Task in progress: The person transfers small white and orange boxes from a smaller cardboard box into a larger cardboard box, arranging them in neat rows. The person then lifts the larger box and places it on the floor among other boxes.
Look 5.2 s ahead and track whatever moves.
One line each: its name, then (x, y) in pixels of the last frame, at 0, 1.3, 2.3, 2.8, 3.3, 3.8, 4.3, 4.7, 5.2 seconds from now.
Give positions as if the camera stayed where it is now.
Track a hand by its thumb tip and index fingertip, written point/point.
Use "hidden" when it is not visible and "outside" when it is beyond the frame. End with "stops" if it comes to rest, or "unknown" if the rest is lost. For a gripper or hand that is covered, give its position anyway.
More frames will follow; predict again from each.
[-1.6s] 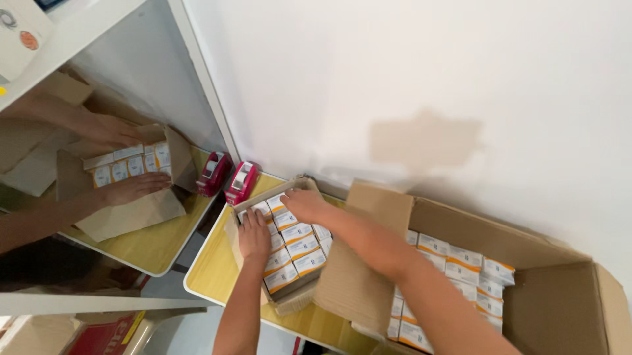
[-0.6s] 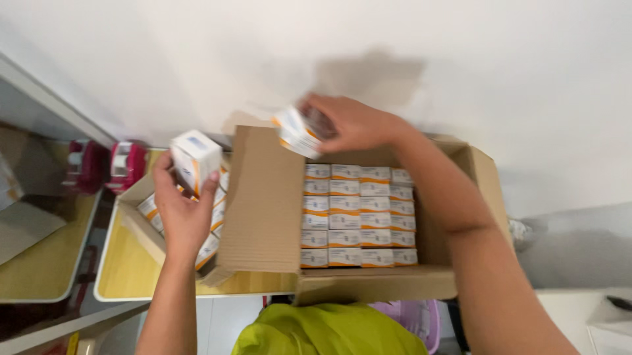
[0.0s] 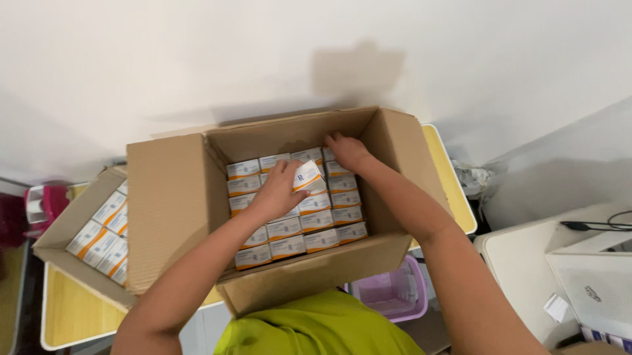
small white and orange box: (308, 178) hidden (349, 169) stops
small white and orange box: hidden hidden (183, 256) (61, 199) (333, 174) (342, 184) (353, 184) stops
small white and orange box: hidden hidden (153, 290) (97, 267) (173, 213) (323, 202) (347, 198) (345, 200) (341, 204)
left hand: (308, 195)/(301, 164) (98, 224)/(81, 217) (167, 278)/(164, 275) (93, 259)/(78, 263) (163, 196)/(171, 180) (334, 207)/(327, 182) (357, 228)/(371, 206) (329, 194)/(326, 171) (136, 267)/(115, 262)
right hand: (337, 156)/(330, 141) (171, 200)/(161, 191) (176, 264)/(173, 261) (68, 209)/(59, 185) (339, 182)/(326, 163) (341, 186)/(338, 161) (340, 166)/(339, 149) (333, 172)/(329, 157) (99, 260)/(94, 252)

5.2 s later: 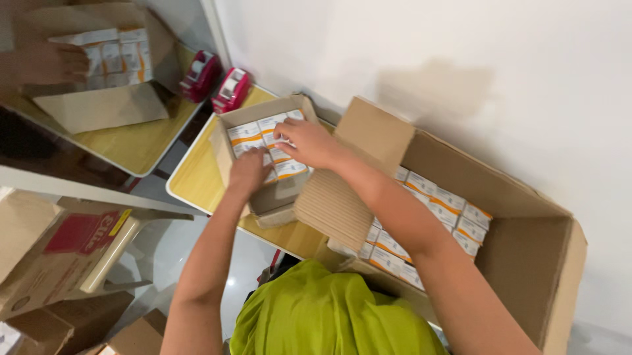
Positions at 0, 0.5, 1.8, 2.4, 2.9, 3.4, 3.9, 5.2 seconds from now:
small white and orange box: (290, 169) (285, 174) (467, 274) (457, 282) (473, 285) (494, 289) stops
small white and orange box: hidden (260, 185) (434, 183) (450, 246) (455, 301) (477, 226) (494, 215) (494, 215)
small white and orange box: (276, 147) (276, 147) hidden hidden hidden hidden hidden (292, 152)
small white and orange box: (249, 165) (249, 165) hidden hidden hidden hidden hidden (269, 167)
left hand: (273, 167)/(264, 152) (262, 182)/(261, 178) (452, 204)/(463, 173) (467, 265)/(474, 241) (473, 323)/(478, 296) (503, 231)/(511, 227) (490, 215)/(501, 190) (270, 177)/(264, 165)
right hand: (279, 147)/(280, 139) (301, 187)/(291, 163) (480, 288)/(476, 266) (455, 296)/(457, 276) (500, 260)/(512, 247) (564, 240)/(569, 245) (503, 242)/(509, 241) (295, 164)/(296, 144)

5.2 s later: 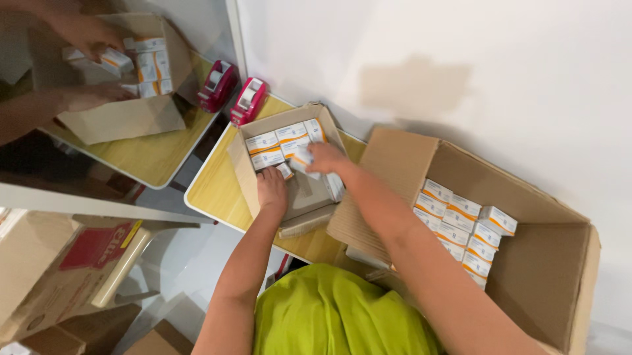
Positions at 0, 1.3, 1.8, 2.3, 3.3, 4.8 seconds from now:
small white and orange box: (303, 160) (490, 240) (473, 207) (472, 202) (475, 208) (475, 208)
small white and orange box: (278, 173) (477, 221) (441, 191) stops
small white and orange box: hidden hidden hidden hidden (321, 163) (499, 174)
small white and orange box: (267, 159) hidden hidden hidden (263, 160) (443, 161)
left hand: (279, 183)/(273, 170) (482, 241)/(494, 215) (443, 199)/(453, 185) (449, 200)/(464, 190) (273, 172)/(266, 153) (441, 183)/(438, 137)
right hand: (305, 171)/(307, 150) (511, 256)/(513, 238) (500, 229)/(497, 217) (492, 230)/(490, 220) (314, 172)/(320, 154) (499, 183)/(504, 152)

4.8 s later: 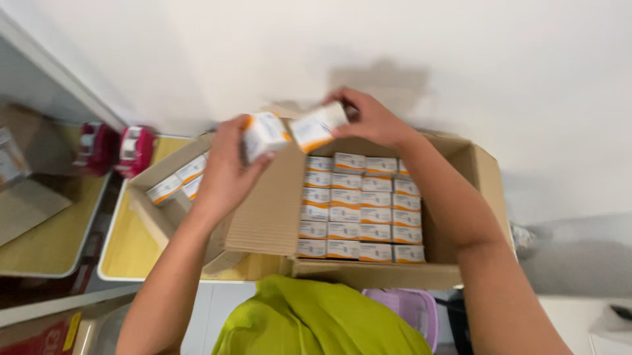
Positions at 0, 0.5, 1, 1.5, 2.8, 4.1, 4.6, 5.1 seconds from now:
small white and orange box: (319, 126) (377, 181) stops
small white and orange box: (265, 136) (345, 177) (347, 175) hidden hidden hidden hidden hidden
small white and orange box: (212, 163) (212, 163) (212, 163) (212, 163) (218, 129) (312, 156) (328, 155) (316, 155)
small white and orange box: (195, 182) (195, 182) (195, 182) (195, 182) (172, 178) (293, 149) (315, 164) (308, 170)
left hand: (270, 155)/(245, 118) (349, 186)/(355, 169) (355, 186)/(362, 161) (166, 160)/(151, 151) (173, 195)/(159, 183) (285, 169)/(280, 140) (311, 171)/(321, 143) (302, 157)/(299, 128)
right hand: (337, 133)/(330, 107) (386, 184)/(399, 173) (388, 179)/(394, 176) (258, 158)/(259, 148) (241, 127)/(225, 114) (325, 160)/(314, 149) (330, 169)/(324, 144) (312, 181)/(306, 160)

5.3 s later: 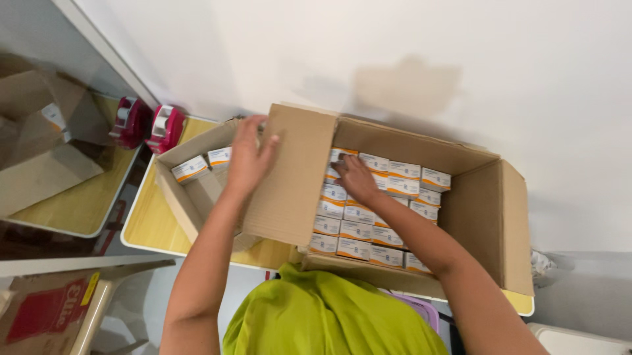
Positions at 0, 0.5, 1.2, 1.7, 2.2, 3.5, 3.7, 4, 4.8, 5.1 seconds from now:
small white and orange box: (220, 157) (220, 157) (215, 164) (196, 127) (452, 198) (429, 191) stops
small white and orange box: hidden hidden (245, 212) (203, 188) (288, 166) (346, 179) (338, 186) (340, 190) hidden hidden
small white and orange box: (190, 169) (190, 169) (190, 169) (190, 169) (190, 169) (190, 169) (190, 169) (190, 169) (196, 175) (197, 183)
left hand: (275, 138)/(264, 119) (273, 202)/(271, 182) (241, 225)/(234, 216) (216, 198)/(200, 183) (292, 182)/(282, 157) (350, 180)/(346, 179) (300, 145)/(289, 146) (225, 169)/(218, 170) (200, 184)/(195, 175) (198, 186)/(192, 178)
right hand: (336, 182)/(334, 164) (237, 192)/(229, 182) (231, 182)/(219, 153) (213, 146)/(214, 122) (465, 213)/(466, 189) (373, 180)/(376, 165) (358, 166)/(358, 159) (342, 202)/(339, 179) (312, 138)/(316, 137) (236, 193)/(229, 183)

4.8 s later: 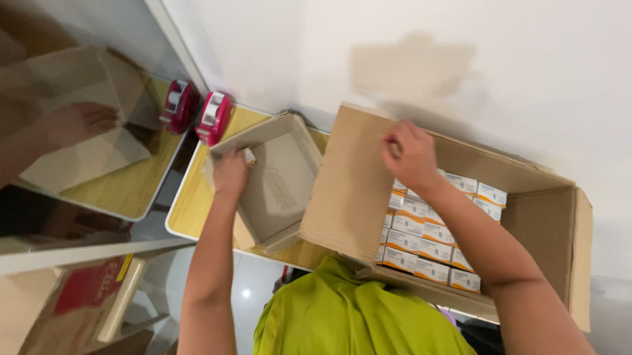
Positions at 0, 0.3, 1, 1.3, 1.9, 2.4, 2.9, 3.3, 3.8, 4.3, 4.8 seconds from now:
large cardboard box: (464, 225) (464, 225) (464, 225) (464, 225) (448, 225) (433, 221) (370, 243) (209, 323) outside outside outside
small white and orange box: (243, 157) (240, 164) (366, 130) (434, 210) (409, 200) (409, 200) hidden hidden hidden hidden hidden
left hand: (245, 166)/(241, 156) (240, 167)/(234, 158) (308, 155)/(288, 119) (382, 192)/(375, 157) (366, 179)/(353, 148) (350, 174)/(345, 157) (221, 243)/(205, 226) outside outside outside outside
right hand: (384, 140)/(388, 139) (284, 182)/(277, 171) (390, 129)/(390, 109) (442, 207)/(445, 197) (521, 238)/(563, 237) (523, 234)/(532, 241) (507, 201)/(498, 196) (353, 202)/(359, 194) (159, 281)/(169, 263) outside/(83, 349) (68, 315)/(89, 294)

